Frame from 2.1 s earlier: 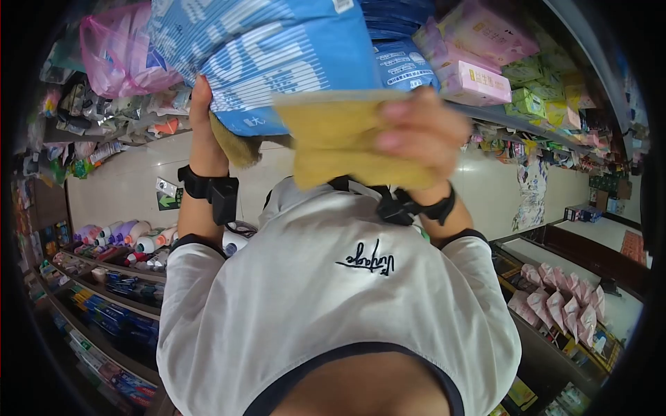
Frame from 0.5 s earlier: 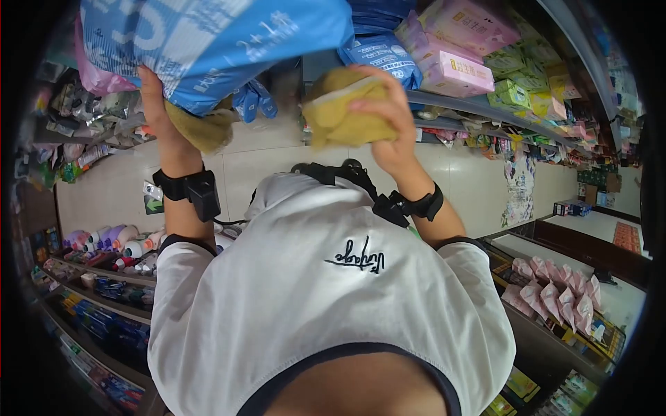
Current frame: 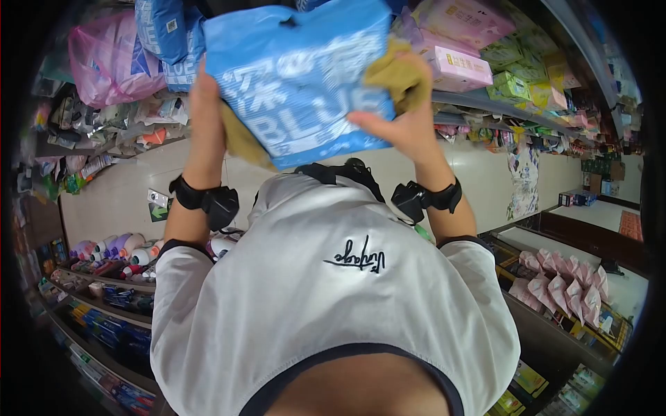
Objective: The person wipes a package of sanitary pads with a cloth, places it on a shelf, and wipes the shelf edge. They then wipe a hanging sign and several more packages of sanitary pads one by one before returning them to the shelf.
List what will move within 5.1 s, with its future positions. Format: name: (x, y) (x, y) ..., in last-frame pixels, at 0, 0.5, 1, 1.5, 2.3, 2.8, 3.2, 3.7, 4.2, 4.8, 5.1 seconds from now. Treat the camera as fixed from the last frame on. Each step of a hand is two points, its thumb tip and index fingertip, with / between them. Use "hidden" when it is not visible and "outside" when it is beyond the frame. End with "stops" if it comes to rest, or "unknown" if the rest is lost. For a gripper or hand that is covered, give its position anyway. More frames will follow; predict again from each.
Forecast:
blue sanitary pad package: (300, 85) (319, 47) (318, 83) (219, 28) (255, 98) (301, 1) outside outside outside (365, 20) (365, 20)
blue sanitary pad package: (395, 47) (395, 47) (395, 47) (395, 47) (395, 47) (395, 47) (395, 47) (395, 47) (389, 46) (360, 39) (332, 25)
olive-yellow cloth: (242, 140) (311, 162) (127, 93) (298, 136) (266, 99) (241, 71) (225, 109) (246, 70) (274, 52) (291, 58) (312, 95)
olive-yellow cloth: (395, 75) (472, 51) (395, 104) (386, 53) (342, 193) (309, 57) (362, 61) (414, 95) (402, 78) (383, 41) (361, 28)
left hand: (208, 76)/(222, 55) (299, 130)/(302, 115) (92, 70)/(125, 38) (283, 97)/(295, 94) (246, 110)/(256, 102) (284, 99)/(285, 88) (215, 80)/(224, 71) (257, 47)/(254, 34) (293, 32)/(294, 22) (311, 31)/(294, 29) (336, 79)/(325, 39)
right hand: (350, 120)/(389, 53) (423, 38)/(454, 19) (362, 125)/(384, 94) (321, 59)/(405, 27) (319, 158)/(358, 95) (293, 81)/(310, 47) (340, 75)/(365, 48) (407, 101)/(408, 84) (392, 86)/(391, 77) (381, 51)/(379, 35) (359, 37)/(353, 16)

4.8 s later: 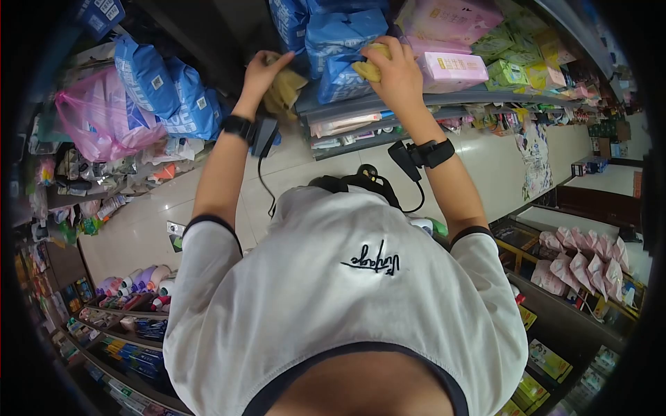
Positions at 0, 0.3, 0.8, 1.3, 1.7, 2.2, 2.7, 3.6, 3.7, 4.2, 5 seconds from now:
blue sanitary pad package: (346, 78) (312, 83) (316, 142) (313, 164) (248, 115) (299, 171) (316, 182) (213, 105) (252, 116) (262, 158) (316, 132)
olive-yellow cloth: (283, 89) (310, 133) (299, 190) (227, 137) (242, 161) (200, 124) (230, 126) (239, 194) (246, 193) (242, 199) (248, 127)
olive-yellow cloth: (370, 62) (345, 63) (384, 67) (420, 70) (378, 134) (395, 111) (414, 95) (368, 160) (408, 125) (366, 118) (380, 123)
left hand: (297, 59)/(280, 58) (331, 114)/(312, 73) (300, 158)/(292, 136) (265, 174)/(260, 147) (211, 144)/(205, 116) (232, 158)/(241, 132) (250, 164)/(251, 142) (192, 141)/(198, 115) (214, 140)/(214, 117) (240, 150)/(236, 123) (222, 63)/(224, 56)
right hand: (370, 72)/(365, 57) (344, 72)/(334, 52) (370, 77)/(361, 57) (416, 73)/(421, 48) (378, 154)/(365, 143) (388, 129)/(378, 118) (401, 101)/(407, 77) (356, 173)/(364, 162) (377, 149)/(401, 131) (344, 149)/(346, 68) (347, 129)/(352, 99)

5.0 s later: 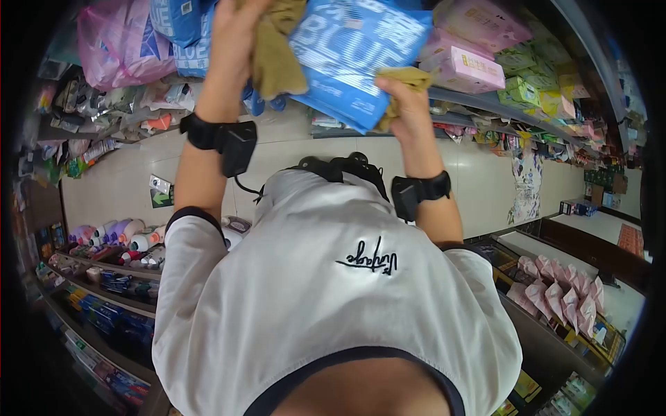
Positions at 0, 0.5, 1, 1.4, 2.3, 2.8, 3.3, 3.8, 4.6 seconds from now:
blue sanitary pad package: (356, 57) (378, 61) (358, 52) (334, 54) (342, 54) (324, 93) (310, 110) (397, 28) (391, 43)
olive-yellow cloth: (276, 52) (295, 118) (288, 103) (313, 86) (338, 144) (227, 91) (248, 132) (340, 77) (385, 106)
olive-yellow cloth: (404, 88) (440, 88) (399, 93) (388, 85) (382, 106) (374, 120) (368, 119) (432, 62) (480, 88)
left hand: outside (280, 63)/(290, 54) (258, 71)/(279, 61) (346, 119)/(354, 118) (330, 77)/(344, 77) (217, 66)/(242, 54) (256, 107)/(262, 95) (368, 55)/(351, 23) (415, 96)/(413, 72)
right hand: (371, 85)/(379, 62) (416, 82)/(411, 64) (371, 85)/(395, 59) (366, 78)/(367, 69) (358, 98)/(382, 76) (352, 132)/(363, 94) (351, 132)/(358, 104) (415, 66)/(434, 48) (476, 98)/(488, 64)

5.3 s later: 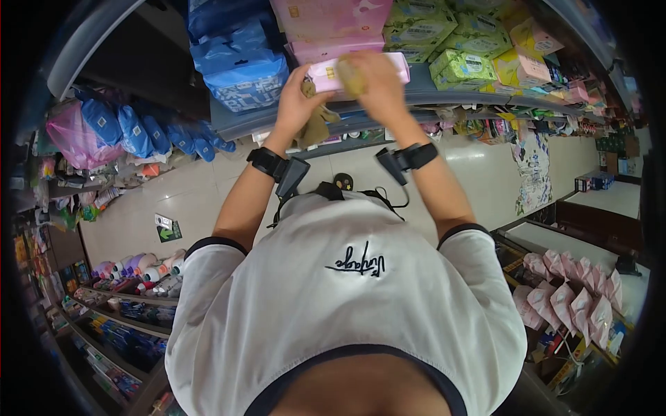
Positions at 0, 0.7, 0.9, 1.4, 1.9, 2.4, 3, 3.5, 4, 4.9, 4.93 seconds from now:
olive-yellow cloth: (316, 120) (315, 121) (312, 117) (310, 118) (342, 109) (304, 129) (313, 133) (294, 114) (307, 162) (283, 195) (281, 197)
olive-yellow cloth: (352, 77) (422, 69) (367, 73) (366, 108) (422, 148) (378, 73) (397, 70) (398, 72) (443, 76) (395, 131) (398, 135)
small pink sanitary pad package: (356, 75) (359, 77) (357, 72) (359, 75) (421, 117) (377, 135) (381, 134) (380, 138) (356, 111) (301, 127) (300, 129)
left hand: (329, 94)/(314, 67) (331, 93)/(315, 67) (330, 89)/(315, 63) (330, 86)/(316, 63) (359, 155)/(392, 149) (337, 171)/(362, 176) (346, 183)/(369, 187) (317, 162)/(337, 160) (284, 139)/(260, 111) (238, 156)/(245, 141) (237, 158)/(245, 143)
right hand: (355, 82)/(355, 64) (415, 75)/(418, 58) (357, 102)/(347, 95) (359, 117)/(349, 112) (430, 125)/(427, 102) (366, 70)/(353, 54) (372, 63)/(361, 49) (383, 79)/(369, 76) (434, 69)/(428, 53) (390, 143)/(384, 127) (394, 145)/(388, 130)

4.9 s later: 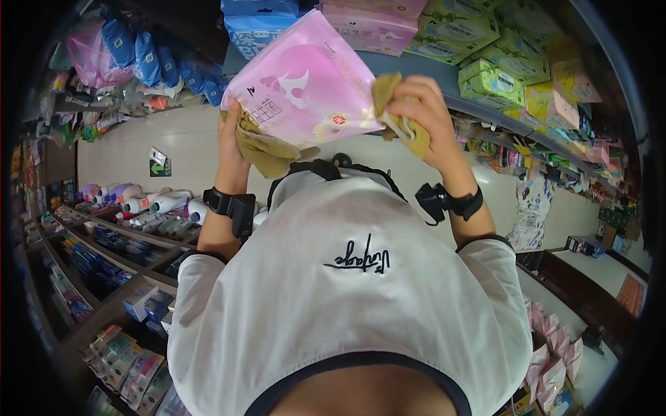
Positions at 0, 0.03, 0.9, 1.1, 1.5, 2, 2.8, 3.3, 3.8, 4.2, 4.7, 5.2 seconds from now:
olive-yellow cloth: (266, 151) (265, 152) (290, 153) (282, 148) (286, 157) (295, 156) (333, 82) (330, 82) (316, 83) (302, 89) (296, 7) (281, 31)
olive-yellow cloth: (399, 112) (401, 119) (344, 62) (335, 130) (330, 107) (373, 115) (427, 100) (429, 98) (407, 90) (485, 67) (451, 12) (324, 9)
small pink sanitary pad package: (304, 85) (303, 87) (321, 86) (341, 73) (339, 52) (321, 77) (381, 49) (377, 46) (375, 45) (374, 46) (374, 46) hidden
large pink sanitary pad package: outside outside outside outside outside outside outside outside outside outside outside (401, 10)
left hand: (232, 99)/(245, 87) (231, 101)/(245, 89) (276, 98)/(300, 95) (274, 93)/(290, 90) (291, 98)/(315, 94) (306, 106)/(323, 94) (337, 56)/(330, 31) (337, 50)/(326, 29) (334, 52)/(324, 28) (314, 56)/(305, 23) outside (337, 31)/outside
right hand: (391, 124)/(388, 104) (395, 128)/(392, 109) (337, 84)/(323, 67) (316, 148)/(303, 146) (321, 124)/(306, 122) (360, 87)/(362, 73) (425, 89)/(446, 60) (417, 88)/(434, 50) (406, 81)/(420, 50) (477, 49)/(503, 26) outside (339, 5)/outside

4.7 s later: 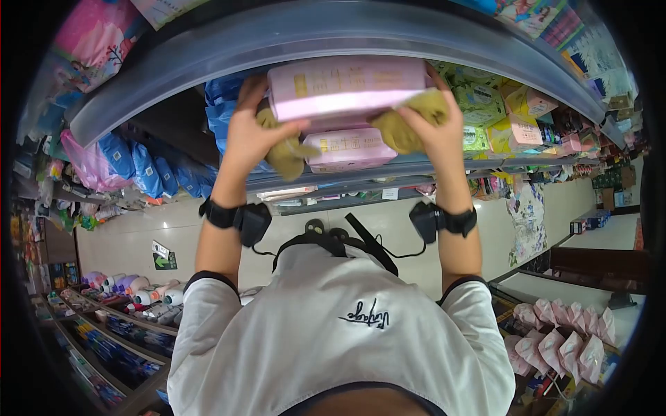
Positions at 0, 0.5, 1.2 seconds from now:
olive-yellow cloth: (285, 149) (279, 177) (272, 220)
olive-yellow cloth: (409, 123) (317, 179) (316, 162)
large pink sanitary pad package: (349, 89) (367, 123) (346, 127)
left hand: (305, 125)/(277, 76) (323, 169)/(305, 126) (283, 164)/(271, 138)
right hand: (396, 112)/(417, 70) (326, 168)/(332, 150) (299, 176)/(293, 175)

